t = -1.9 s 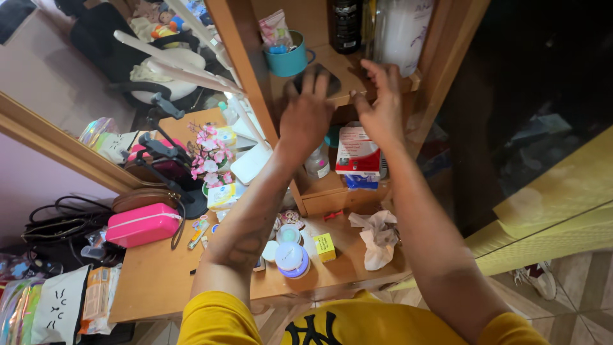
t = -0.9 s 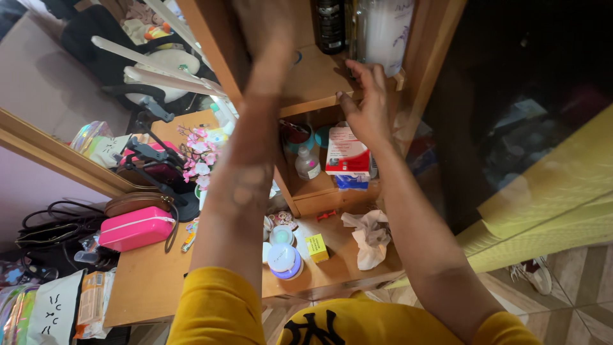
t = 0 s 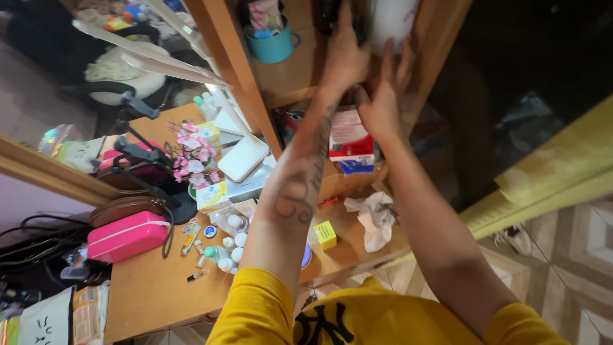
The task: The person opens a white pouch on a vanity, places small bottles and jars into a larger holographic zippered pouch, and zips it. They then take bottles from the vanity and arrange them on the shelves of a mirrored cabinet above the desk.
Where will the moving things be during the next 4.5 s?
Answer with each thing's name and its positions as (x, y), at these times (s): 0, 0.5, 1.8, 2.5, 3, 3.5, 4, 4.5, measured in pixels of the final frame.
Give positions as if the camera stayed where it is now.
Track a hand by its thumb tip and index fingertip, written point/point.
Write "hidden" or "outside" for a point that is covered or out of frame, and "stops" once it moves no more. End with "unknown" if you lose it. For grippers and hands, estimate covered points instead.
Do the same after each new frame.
green glass perfume bottle: hidden hidden (217, 218) (302, 207) (308, 198) (317, 202) (315, 192) (315, 192)
tall translucent spray bottle: (222, 221) (222, 221) (222, 221) (222, 221) (222, 221) (219, 205) (214, 171) (356, 75)
left hand: (371, 41)/outside (370, 29)/(358, 16) (252, 224)/(230, 201) (307, 218)/(295, 196) (279, 210)/(270, 191) (223, 205)/(218, 195) (224, 178)/(210, 161) (365, 100)/(337, 61)
right hand: (358, 89)/(391, 40) (360, 71)/(384, 24) unknown

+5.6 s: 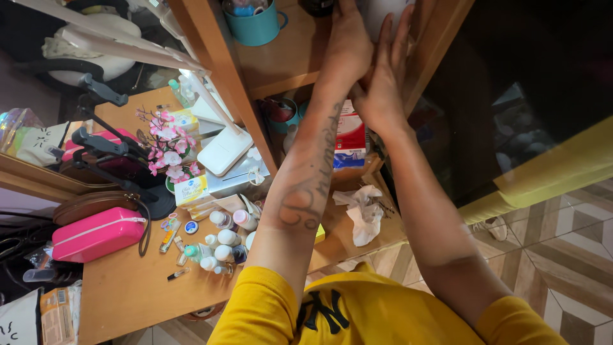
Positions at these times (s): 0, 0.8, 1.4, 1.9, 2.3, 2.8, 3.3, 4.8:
purple-labelled bottle with clear cap: (221, 219) (221, 211) (194, 191) (316, 98) outside outside hidden hidden
cream squeeze tube: (231, 204) (231, 204) (231, 204) (231, 204) (231, 204) (231, 204) (231, 204) (265, 177)
left hand: (364, 28)/outside (212, 215)/(209, 199) (188, 217)/(170, 184) (318, 136)/(275, 90) outside (323, 1)/outside (349, 59)/(339, 32) (236, 169)/(230, 163)
right hand: (347, 77)/(391, 23) (312, 144)/(311, 136) (325, 168)/(325, 147) (327, 168)/(336, 107) (329, 87)/(362, 18) (327, 101)/(350, 32) (343, 94)/(367, 50) (281, 212)/(277, 191)

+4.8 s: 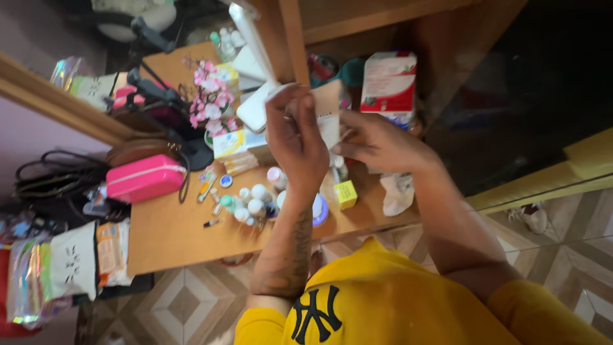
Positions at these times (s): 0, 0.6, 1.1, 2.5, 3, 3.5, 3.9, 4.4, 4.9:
cream squeeze tube: (327, 115) (380, 129) (363, 159) hidden (363, 159) stops
white-capped roll-on deodorant: (260, 193) hidden hidden (326, 145) (352, 121) outside outside outside outside
white-capped roll-on deodorant: (257, 207) hidden hidden hidden hidden (312, 39) outside outside outside
left hand: (308, 97)/(303, 90) (258, 181)/(256, 166) (262, 184)/(262, 175) (296, 165)/(285, 137) (257, 202)/(262, 189) (322, 65)/outside outside (342, 51)/(322, 2) (351, 54)/(319, 4)
right hand: (337, 154)/(333, 135) (380, 143)/(379, 127) (364, 159)/(363, 149) (319, 173)/(309, 139) (346, 146)/(335, 113) (392, 22)/outside outside (336, 3)/outside (334, 6)/outside

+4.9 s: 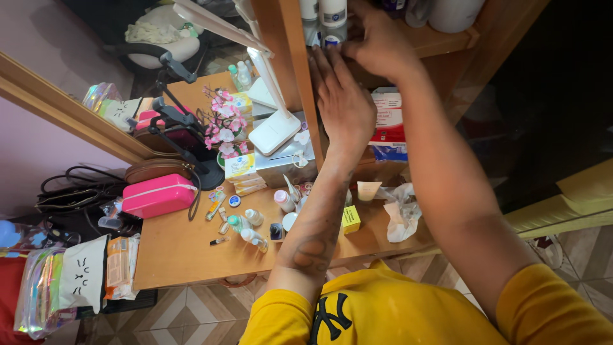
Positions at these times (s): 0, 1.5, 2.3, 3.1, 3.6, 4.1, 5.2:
small white-capped bottle: (248, 235) (244, 214) (311, 154) hidden hidden hidden hidden
small clear bottle with blue cap: (260, 244) (260, 244) (260, 244) (260, 244) (260, 244) (253, 202) hidden
left hand: (356, 88)/(328, 46) (253, 215)/(254, 200) (310, 168)/(310, 143) (368, 124)/(363, 97) (261, 231)/(252, 217) (262, 210)/(243, 200) (337, 157)/(316, 129)
right hand: (341, 47)/(334, 7) (359, 115)/(360, 90) (335, 177)/(316, 136) unknown

